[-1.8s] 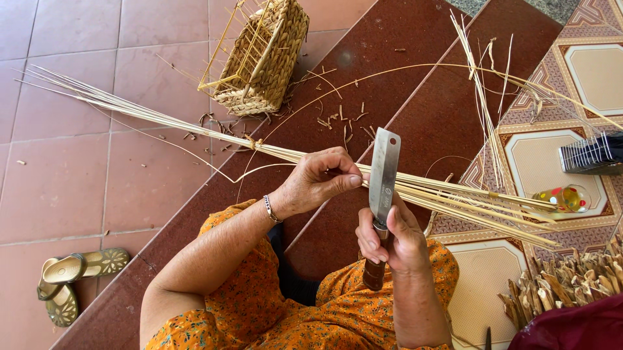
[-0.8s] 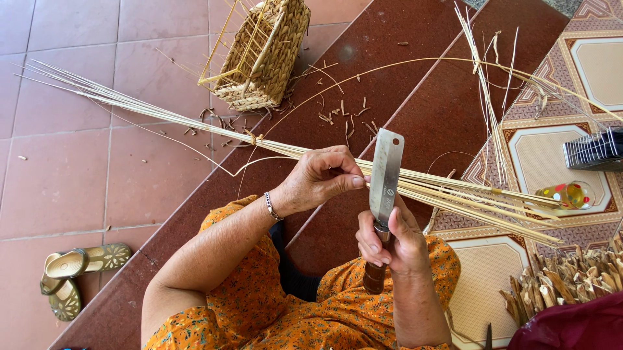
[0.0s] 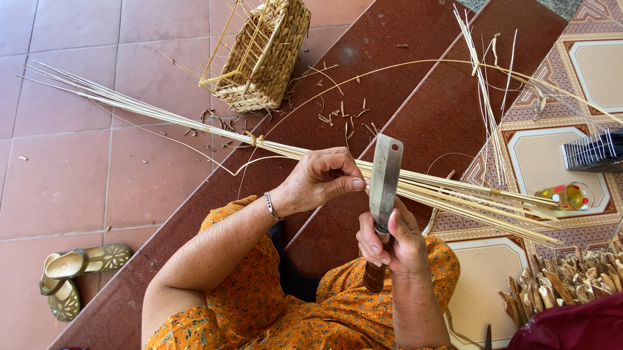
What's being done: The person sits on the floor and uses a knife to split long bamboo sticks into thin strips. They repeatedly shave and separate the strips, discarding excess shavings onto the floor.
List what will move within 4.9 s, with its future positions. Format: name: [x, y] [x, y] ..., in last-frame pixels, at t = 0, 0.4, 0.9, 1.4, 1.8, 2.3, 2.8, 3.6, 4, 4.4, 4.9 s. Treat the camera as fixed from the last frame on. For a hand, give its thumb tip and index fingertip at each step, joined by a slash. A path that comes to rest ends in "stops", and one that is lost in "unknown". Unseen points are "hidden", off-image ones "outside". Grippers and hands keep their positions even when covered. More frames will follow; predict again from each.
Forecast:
cleaver knife with wooden handle: [382, 204] [379, 205] [381, 202] [387, 203] [387, 202] [382, 198] [389, 200] [393, 238] [427, 240] [463, 243] [515, 246]
long thin bamboo strip: [290, 158] [290, 164] [293, 172] [293, 172] [294, 177] [289, 184] [294, 180] [300, 196] [276, 255] [280, 244] [379, 269]
left hand: [362, 186]/[357, 182] [362, 188]/[357, 185] [363, 189]/[362, 183] [364, 185]/[352, 183] [366, 184]/[354, 183] [364, 183]/[361, 180] [361, 184]/[356, 182] [356, 229]/[361, 225] [312, 339]/[329, 339] [335, 342]/[334, 327] [371, 272]/[335, 249]
right hand: [400, 212]/[366, 186] [398, 211]/[367, 187] [398, 207]/[378, 185] [405, 204]/[369, 186] [406, 204]/[372, 189] [402, 199]/[373, 185] [408, 201]/[372, 183] [417, 241]/[377, 231] [465, 343]/[418, 326] [475, 344]/[432, 342] [524, 272]/[487, 258]

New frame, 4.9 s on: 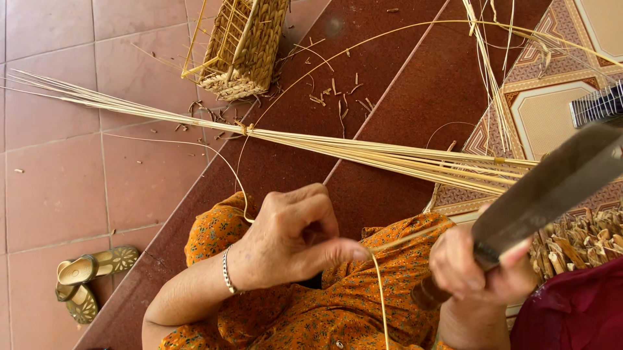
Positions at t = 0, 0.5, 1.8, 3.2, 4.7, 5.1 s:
cleaver knife with wooden handle: [516, 216] [500, 152] [408, 179] [469, 149] [363, 173] [368, 172]
long thin bamboo strip: [370, 253] [361, 198] [359, 176] [348, 150] [346, 157] [343, 153]
left hand: [360, 258]/[321, 237] [357, 205]/[332, 195] [343, 181]/[318, 178] [343, 151]/[325, 153] [345, 155]/[333, 156] [345, 148]/[340, 146]
right hand: [528, 243]/[485, 231] [519, 160]/[493, 143] [426, 183]/[386, 172] [485, 130]/[463, 129] [369, 155]/[350, 154] [374, 152]/[353, 153]

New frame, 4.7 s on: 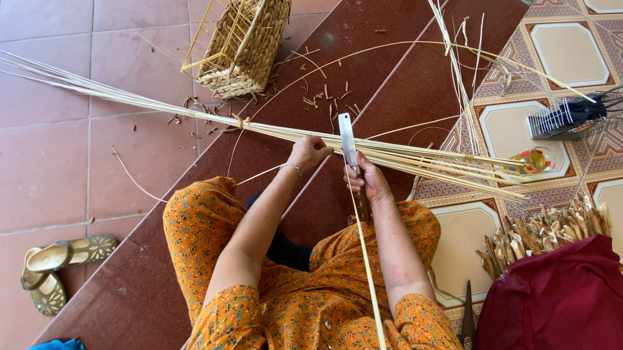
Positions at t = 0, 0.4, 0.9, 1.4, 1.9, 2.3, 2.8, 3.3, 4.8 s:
cleaver knife with wooden handle: [352, 163] [357, 162] [378, 146] [372, 158] [311, 290] [320, 302] [417, 193] [413, 147] [334, 151]
long thin bamboo strip: [338, 150] [335, 145] [368, 119] [362, 133] [349, 287] [240, 183] [359, 184] [337, 150] [322, 142]
left hand: [336, 149]/[325, 150] [337, 142]/[332, 141] [363, 120]/[355, 122] [357, 134]/[347, 137] [333, 262]/[330, 250] [323, 278]/[315, 252] [349, 184]/[313, 172] [334, 154]/[296, 152] [319, 143]/[299, 149]
right hand: [359, 147]/[341, 146] [363, 144]/[344, 145] [391, 137]/[372, 146] [386, 148]/[362, 151] [356, 299]/[329, 271] [365, 310]/[330, 284] [429, 207]/[399, 179] [431, 143]/[404, 123] [345, 145]/[324, 155]

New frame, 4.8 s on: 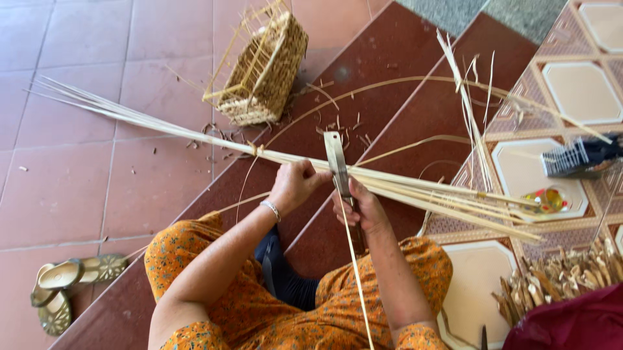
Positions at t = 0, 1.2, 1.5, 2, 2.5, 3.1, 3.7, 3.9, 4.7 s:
cleaver knife with wooden handle: [344, 185] [352, 184] [354, 182] [357, 176] [358, 173] [337, 234] hidden hidden [366, 199]
long thin bamboo strip: [333, 175] [304, 180] [301, 179] [292, 159] [327, 154] [327, 240] [368, 261] [375, 257] [300, 206]
left hand: [330, 175]/[310, 180] [305, 179]/[304, 178] [302, 176]/[300, 175] [295, 158]/[295, 154] [322, 156]/[320, 153] [317, 227]/[306, 219] [277, 243]/[288, 252] [268, 236]/[288, 251] [294, 202]/[289, 194]
right hand: [355, 179]/[334, 187] [356, 164]/[336, 165] [355, 159]/[336, 160] [364, 159]/[344, 156] [373, 166]/[342, 160] [363, 249]/[328, 242] [358, 284]/[317, 276] [356, 285]/[315, 278] [382, 221]/[336, 210]

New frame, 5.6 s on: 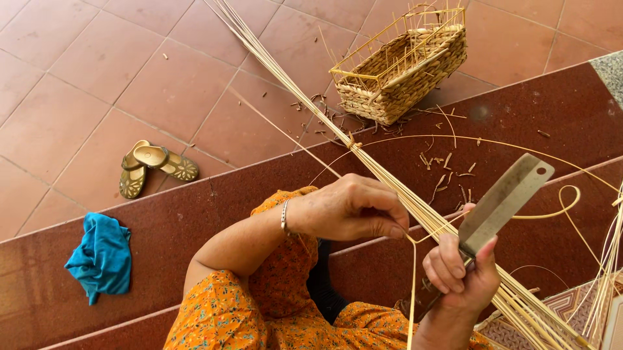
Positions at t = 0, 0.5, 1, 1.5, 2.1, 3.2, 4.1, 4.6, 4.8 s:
cleaver knife with wooden handle: [479, 231] [456, 214] [470, 217] [492, 226] [430, 240] [448, 242] [461, 242] [415, 254] [408, 257]
long thin bamboo strip: [414, 242] [413, 233] [414, 227] [413, 205] [413, 209] [398, 202] [375, 164] [367, 215] [367, 219]
left hand: [398, 238]/[398, 227] [404, 238]/[408, 230] [407, 235]/[406, 227] [407, 210]/[407, 204] [406, 208]/[401, 204] [395, 207]/[394, 202] [397, 161]/[411, 168] [365, 223]/[378, 212] [356, 222]/[361, 223]
right hand: [498, 239]/[468, 207] [478, 214]/[450, 190] [493, 217]/[467, 192] [517, 225]/[492, 196] [450, 248]/[417, 219] [468, 242]/[443, 216] [486, 232]/[463, 212] [431, 260]/[405, 232] [423, 262]/[397, 232]

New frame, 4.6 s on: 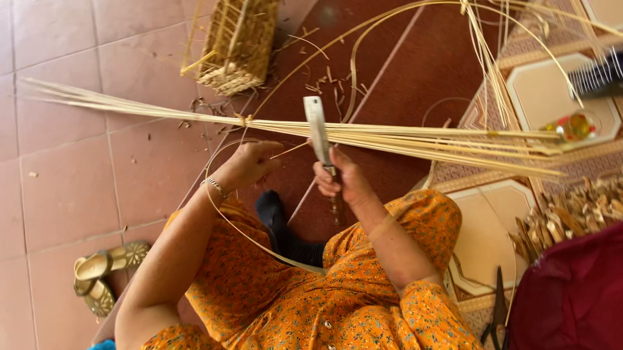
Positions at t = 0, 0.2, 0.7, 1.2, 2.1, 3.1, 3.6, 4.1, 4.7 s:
cleaver knife with wooden handle: [323, 154] [319, 160] [313, 187] [303, 186] [281, 188] [294, 184] [316, 144] [335, 149] [336, 149]
long thin bamboo strip: [277, 156] [280, 159] [84, 173] [233, 175] [306, 89] [320, 74] [183, 234] outside [173, 320]
left hand: [276, 162]/[281, 147] [272, 168]/[278, 166] [76, 179]/[80, 175] [178, 178]/[179, 156] [303, 90]/[308, 91] [303, 76]/[310, 76] unknown
right hand: [334, 148]/[306, 144] [328, 154]/[299, 149] [316, 215]/[306, 177] [305, 201]/[302, 179] [283, 208]/[280, 186] [296, 198]/[290, 181] [321, 158]/[318, 147] [326, 153]/[323, 144] [328, 148]/[326, 146]

